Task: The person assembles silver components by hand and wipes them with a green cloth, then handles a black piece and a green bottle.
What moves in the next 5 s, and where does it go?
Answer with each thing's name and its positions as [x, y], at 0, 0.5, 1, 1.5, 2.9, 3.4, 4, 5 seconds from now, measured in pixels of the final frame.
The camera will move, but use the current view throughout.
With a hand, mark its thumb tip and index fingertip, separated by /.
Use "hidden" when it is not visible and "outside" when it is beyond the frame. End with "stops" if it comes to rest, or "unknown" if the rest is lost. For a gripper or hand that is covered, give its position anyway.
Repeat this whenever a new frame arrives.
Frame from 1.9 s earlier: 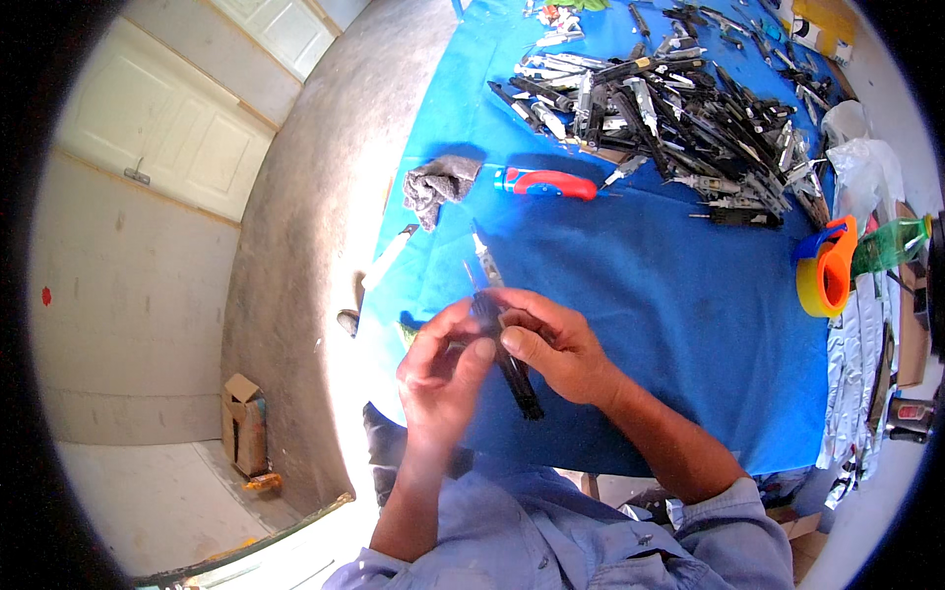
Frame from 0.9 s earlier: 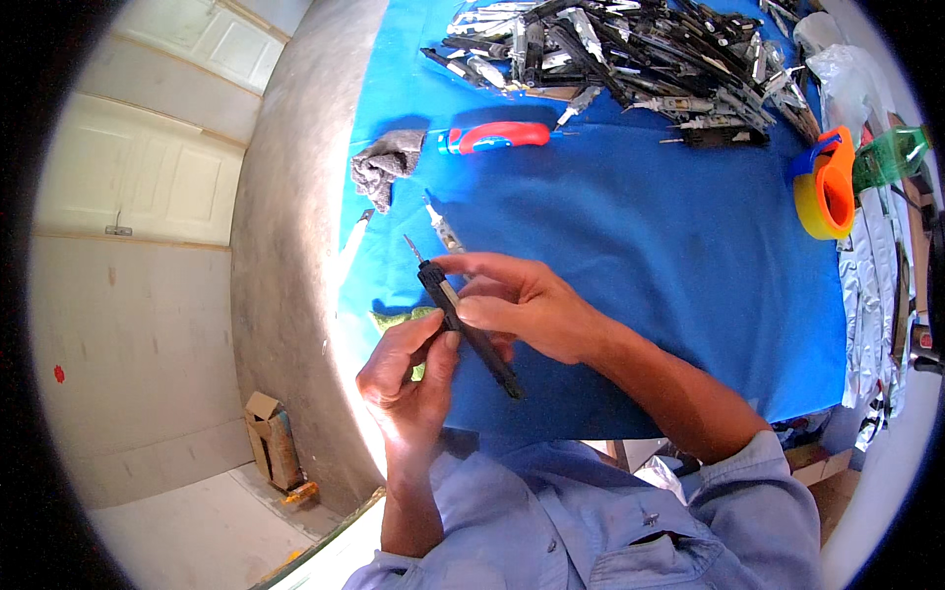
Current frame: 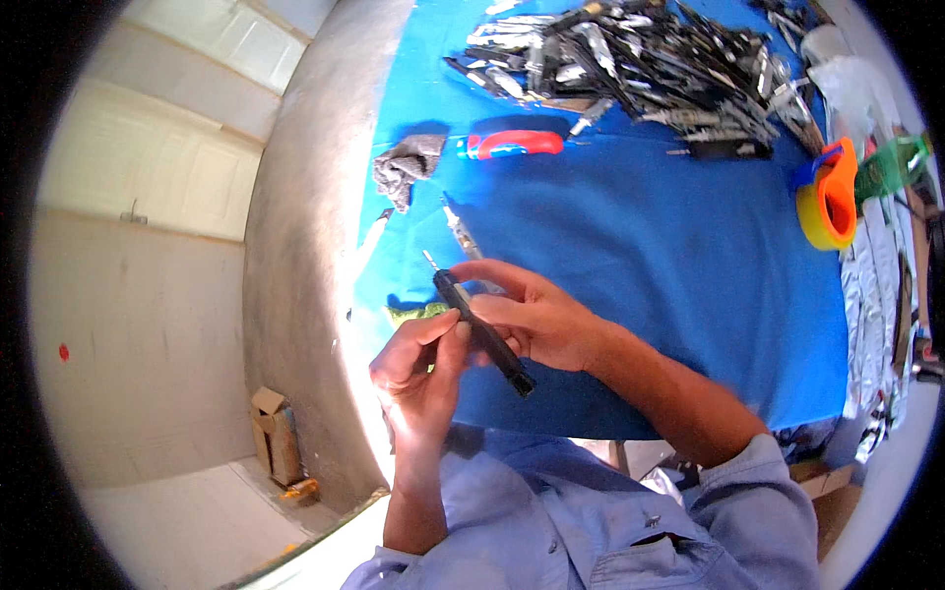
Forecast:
black plastic piece with metal pin: [484, 333] [442, 397] [355, 454] [338, 459] [336, 465] [342, 438] [365, 440] [653, 362]
green cloth: [418, 317] [418, 317] [418, 317] [418, 317] [418, 317] [418, 317] [418, 317] [446, 324]
left hand: [459, 329]/[458, 317] [416, 402]/[409, 391] [334, 450]/[319, 439] [314, 456]/[308, 444] [325, 456]/[329, 456] [341, 451]/[350, 440] [378, 459]/[372, 450] [442, 337]/[415, 309]
right hand: [474, 298]/[450, 278] [429, 369]/[414, 334] [332, 423]/[329, 397] [319, 427]/[321, 410] [307, 449]/[319, 418] [339, 442]/[337, 416] [362, 441]/[361, 429] [646, 351]/[646, 346]

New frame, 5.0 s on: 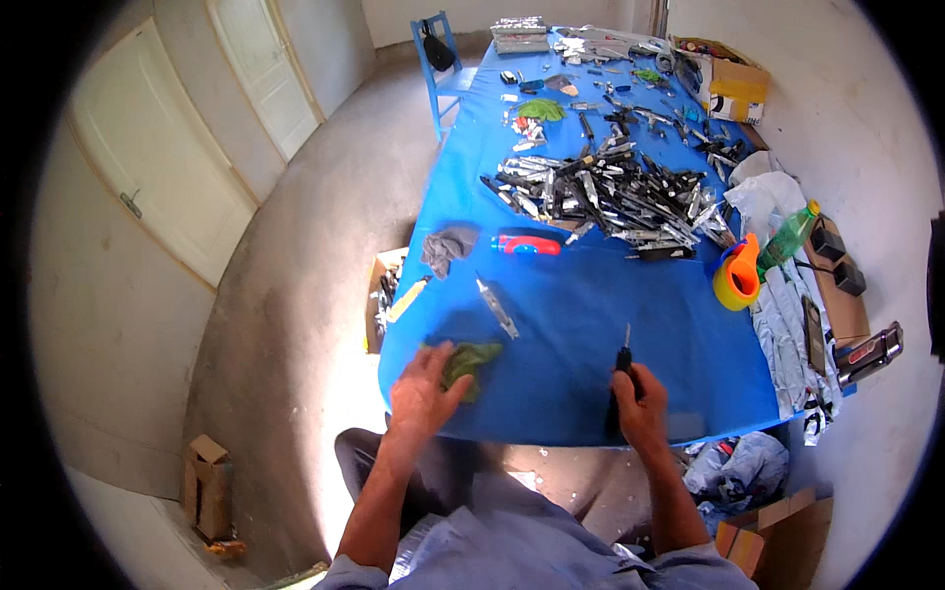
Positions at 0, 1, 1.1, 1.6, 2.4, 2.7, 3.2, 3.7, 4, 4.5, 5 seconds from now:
black plastic piece with metal pin: [620, 386] [616, 398] [617, 396] [620, 387] [625, 394] [622, 399] [622, 405] [622, 405] [625, 402] [620, 403] [617, 407]
green cloth: [467, 364] [447, 244] stops
silver component: [498, 308] [492, 309] [498, 314] [415, 385] [447, 360] [450, 330] [463, 291] [456, 300] stops
yellow utility knife: [408, 299] [408, 299] [408, 299] [408, 299] [408, 299] [408, 299] [408, 299] [408, 297] [389, 312] [435, 306] [428, 311]
left hand: [462, 374]/[446, 348] [501, 325]/[483, 321] [501, 330]/[487, 324] [417, 382]/[422, 375] [450, 377]/[454, 361] [449, 351]/[446, 331] [463, 312]/[455, 292] [399, 308]/[396, 306] [378, 323]/[380, 328] [423, 310]/[421, 309] [447, 258]/[443, 242]
right hand: [615, 377]/[614, 378] [616, 390]/[622, 389] [617, 389]/[622, 388] [616, 376]/[621, 380] [622, 385]/[627, 384] [621, 390]/[624, 387] [620, 396]/[626, 393] [622, 395]/[626, 389] [624, 391]/[628, 386] [617, 391]/[623, 386] [616, 398]/[621, 393]

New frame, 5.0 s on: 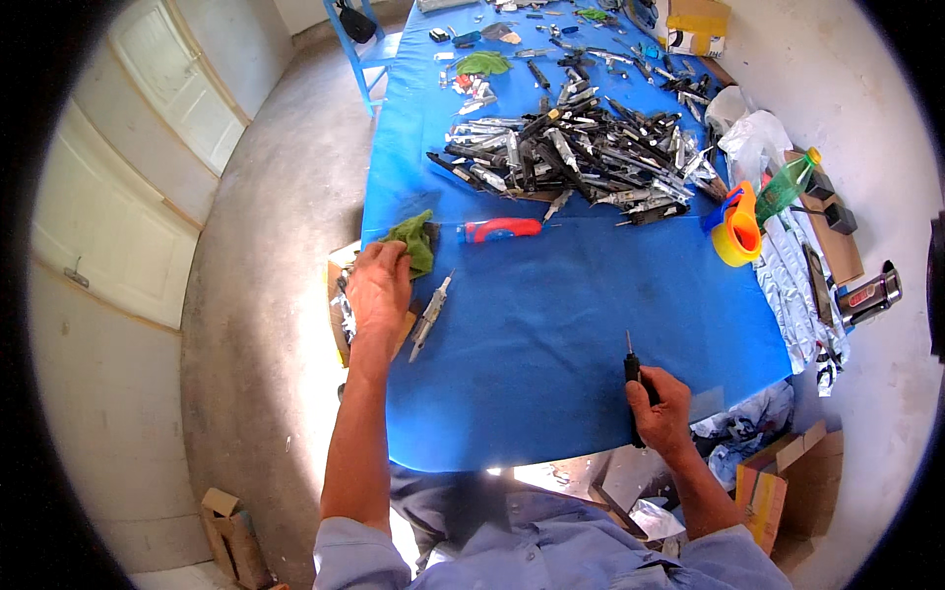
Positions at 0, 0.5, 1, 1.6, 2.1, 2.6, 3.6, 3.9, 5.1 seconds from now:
black plastic piece with metal pin: [633, 394] [628, 395] [507, 438] [505, 401] [507, 420] [507, 410] [492, 409] [483, 417] [478, 421]
green cloth: [412, 243] [422, 392] [477, 392] [492, 427] [469, 393] [463, 398] [481, 410] [494, 448] [478, 412]
left hand: [407, 260]/[398, 242] [399, 388]/[397, 373] [467, 406]/[464, 387] [501, 445]/[497, 433] [478, 410]/[473, 401] [470, 416]/[462, 405] [489, 431]/[485, 420] [504, 468]/[500, 457] [475, 425]/[470, 411]
right hand: [631, 384]/[634, 377] [626, 372]/[614, 368] [510, 412]/[493, 383] [509, 404]/[498, 374] [502, 409]/[488, 382] [511, 402]/[493, 382] [508, 407]/[492, 391] [509, 410]/[490, 395] [499, 418]/[491, 382]

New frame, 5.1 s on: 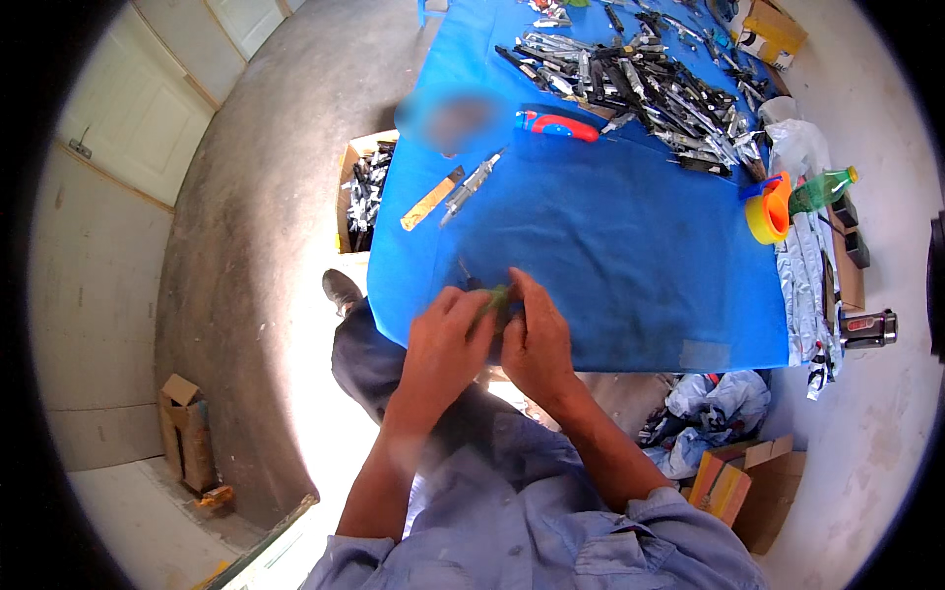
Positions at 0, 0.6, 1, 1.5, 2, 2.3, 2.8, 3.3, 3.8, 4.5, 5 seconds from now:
black plastic piece with metal pin: [492, 313] [503, 333] [513, 350] [517, 354] [521, 354] [507, 334] [511, 331] [525, 322] [517, 325] [556, 296] [570, 292]
green cloth: [498, 299] [481, 291] [482, 302] [487, 305] [486, 303] [481, 290] [478, 283] [497, 285] [493, 284] [464, 319] [532, 345]
left hand: [489, 315]/[488, 298] [478, 300]/[471, 286] [491, 325]/[486, 314] [506, 335]/[500, 326] [506, 339]/[500, 329] [480, 297]/[476, 287] [492, 295]/[485, 283] [495, 286]/[490, 277] [493, 281]/[489, 273] [430, 303]/[449, 292] [509, 329]/[525, 317]
right hand: [515, 314]/[517, 271] [508, 352]/[521, 347] [507, 352]/[520, 350] [507, 352]/[522, 350] [509, 353]/[520, 348] [511, 348]/[523, 344] [517, 355]/[521, 313] [523, 341]/[529, 310] [517, 342]/[523, 317] [564, 321]/[572, 300] [537, 365]/[540, 323]

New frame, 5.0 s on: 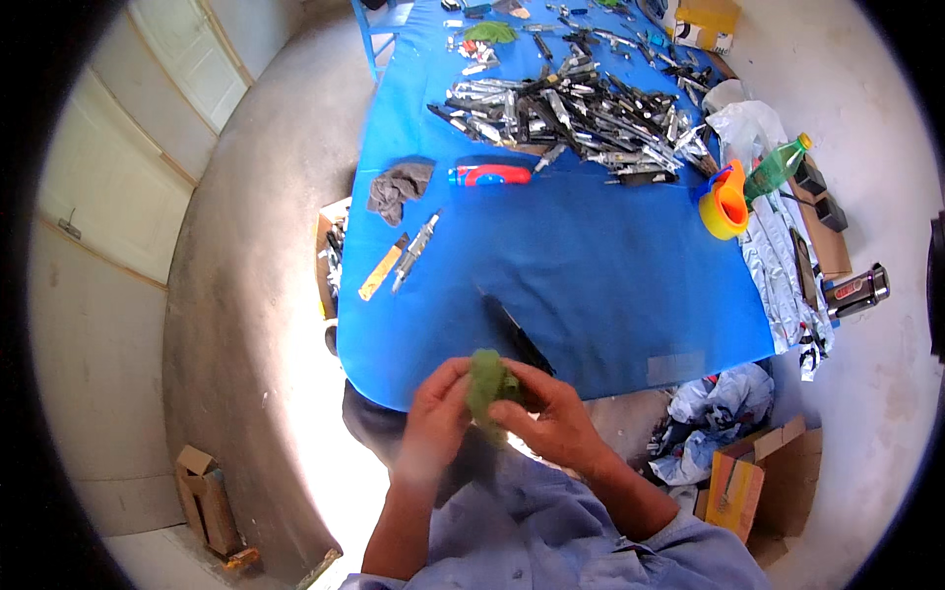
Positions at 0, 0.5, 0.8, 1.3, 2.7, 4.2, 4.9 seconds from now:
green cloth: [490, 388] [505, 378] [441, 358] [447, 371] [458, 350] stops
green plastic bottle: [775, 168] [775, 168] [775, 168] [767, 173] [520, 434] [511, 427] [526, 412]
yellow bottle cap: [805, 140] [805, 140] [805, 140] [799, 143] [486, 432] [437, 435] hidden
left hand: [468, 376]/[483, 362] [482, 383]/[485, 361] [427, 354]/[428, 352] [430, 369]/[427, 369] [483, 426]/[481, 383] [481, 417]/[475, 391] [416, 359]/[411, 357]
right hand: [495, 406]/[495, 366] [538, 376]/[532, 354] [759, 219]/[764, 217] [767, 154]/[787, 159] [503, 459]/[496, 397] [505, 447]/[499, 390] [512, 421]/[515, 366]

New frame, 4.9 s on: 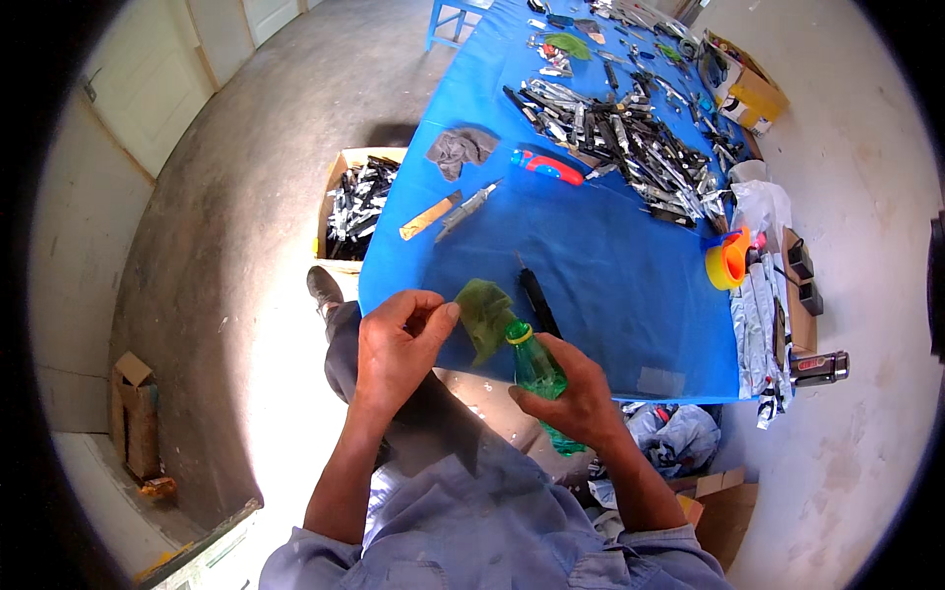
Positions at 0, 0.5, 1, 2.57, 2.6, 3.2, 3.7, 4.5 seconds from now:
green plastic bottle: [543, 383] [546, 373] [545, 372] [547, 366] [547, 366] [546, 362] [544, 366] [555, 376]
left hand: [449, 309]/[441, 307] [441, 330]/[442, 331] [445, 333]/[445, 332] unknown
right hand: [520, 393]/[535, 341] [521, 377]/[539, 327] [519, 371]/[538, 324] [518, 368]/[540, 318] [518, 368]/[540, 318] [517, 365]/[539, 316] [517, 368]/[538, 318] [529, 401]/[555, 337]

